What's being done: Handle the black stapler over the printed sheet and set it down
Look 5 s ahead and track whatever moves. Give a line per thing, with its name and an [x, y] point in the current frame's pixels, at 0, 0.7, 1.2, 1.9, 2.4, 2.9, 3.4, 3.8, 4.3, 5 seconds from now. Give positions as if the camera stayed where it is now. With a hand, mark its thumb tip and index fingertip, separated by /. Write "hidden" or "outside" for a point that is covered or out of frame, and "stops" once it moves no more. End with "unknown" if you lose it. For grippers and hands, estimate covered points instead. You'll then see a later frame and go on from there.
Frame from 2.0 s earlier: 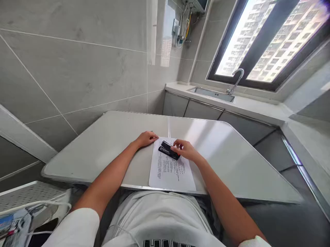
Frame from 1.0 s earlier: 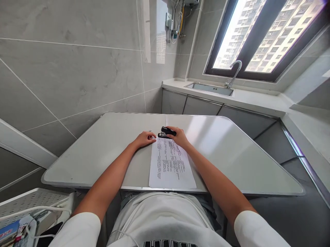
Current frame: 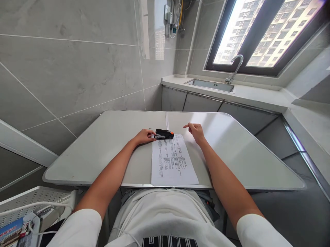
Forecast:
black stapler: [164, 134] [164, 134] [164, 135] [164, 134] [164, 134] [164, 130] [164, 130] [164, 132] [163, 131] [166, 148]
left hand: [156, 140]/[155, 137] [156, 140]/[155, 137] [156, 140]/[155, 137] [156, 140]/[155, 137] [156, 140]/[156, 131] [159, 137]/[159, 131] [156, 133]/[158, 130] [156, 133]/[157, 130] [155, 131]/[156, 130] [155, 128]/[155, 129]
right hand: [189, 123]/[184, 128] [176, 132]/[172, 134] [175, 133]/[183, 138] [169, 133]/[168, 130] [167, 136]/[166, 132] [170, 134]/[163, 132] [167, 137]/[159, 137] [166, 139]/[159, 138] [168, 135]/[162, 133] [168, 153]/[168, 146]

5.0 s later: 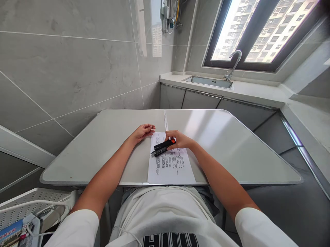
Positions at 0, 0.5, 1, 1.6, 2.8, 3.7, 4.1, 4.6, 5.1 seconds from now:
left hand: [154, 126]/[154, 127] [155, 127]/[153, 129] [155, 127]/[152, 130] [155, 127]/[155, 130] [153, 128]/[162, 128] [147, 130]/[151, 127] [147, 131]/[151, 128] [146, 130]/[151, 129] [144, 130]/[149, 130]
right hand: [167, 150]/[167, 144] [168, 150]/[170, 144] [170, 151]/[171, 143] [168, 141]/[168, 138] [164, 138]/[157, 132] [186, 128]/[184, 125] [190, 130]/[188, 127] [190, 130]/[188, 126] [176, 135]/[174, 136]

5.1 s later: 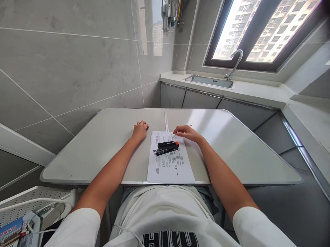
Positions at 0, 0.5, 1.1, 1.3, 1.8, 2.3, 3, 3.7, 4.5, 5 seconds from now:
black stapler: [167, 148] [167, 146] [164, 142] [167, 136] [167, 133] [167, 133] [167, 133] stops
left hand: [144, 129]/[149, 129] [145, 129]/[148, 130] [151, 130]/[152, 131] [153, 130]/[154, 130] [159, 135]/[159, 135] stops
right hand: [176, 134]/[174, 135] [172, 149]/[171, 145] [166, 145]/[167, 142] [166, 139]/[168, 136] [167, 135]/[169, 133] [166, 136]/[169, 134] [166, 136]/[169, 135] [168, 135]/[171, 133] stops

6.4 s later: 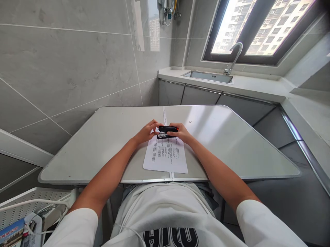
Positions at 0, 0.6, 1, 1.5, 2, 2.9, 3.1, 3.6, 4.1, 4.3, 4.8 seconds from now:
black stapler: [167, 132] [167, 132] [183, 120] [184, 123] [182, 126] [177, 128] [177, 128] [176, 129] [174, 129] [174, 129] [184, 126]
left hand: [159, 132]/[164, 127] [160, 132]/[163, 126] [160, 134]/[162, 130] [155, 133]/[157, 132] [151, 127]/[156, 128] [154, 128]/[159, 129] stops
right hand: [167, 133]/[170, 132] [167, 133]/[170, 132] [180, 120]/[185, 122] [181, 124]/[185, 124] [182, 128]/[180, 124] [176, 130]/[170, 127] [176, 130]/[170, 128] [176, 130]/[171, 128] [176, 131]/[173, 132] [176, 132]/[173, 134] [186, 128]/[181, 124]

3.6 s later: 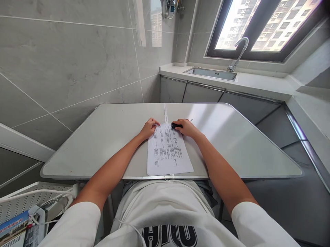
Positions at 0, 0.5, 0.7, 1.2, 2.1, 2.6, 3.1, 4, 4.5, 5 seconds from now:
black stapler: [177, 126] [174, 127] [175, 127] [185, 123] [162, 135] [177, 136] [190, 136] [193, 137] stops
printed white paper: [168, 150] [168, 150] [168, 150] [167, 151] [168, 151] [184, 149] [196, 148] stops
left hand: [155, 126]/[160, 126] [155, 127]/[160, 127] [154, 127]/[159, 127] [155, 128]/[160, 129] [149, 123]/[150, 122] [149, 125]/[145, 121] unknown
right hand: [177, 128]/[171, 125] [177, 129]/[174, 130] [177, 130]/[174, 131] [187, 126]/[182, 121] [164, 138]/[165, 137] [178, 140]/[182, 139] [189, 140]/[191, 138] [205, 125]/[206, 126] stops

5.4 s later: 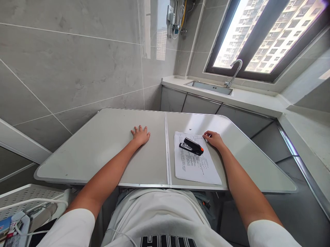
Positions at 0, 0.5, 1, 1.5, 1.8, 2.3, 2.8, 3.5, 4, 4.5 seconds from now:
black stapler: [192, 146] [192, 146] [192, 146] [186, 152] [176, 153] [150, 142] stops
printed white paper: [195, 158] [195, 158] [195, 158] [190, 164] [181, 165] [151, 155] [147, 154] stops
right hand: [204, 136]/[204, 137] [204, 136]/[204, 137] [194, 133]/[193, 139] [187, 154]/[184, 146] [176, 155]/[173, 148] [151, 145]/[148, 138] [169, 126]/[170, 122] [186, 131]/[183, 129] [184, 130]/[179, 129] [152, 123]/[149, 124]

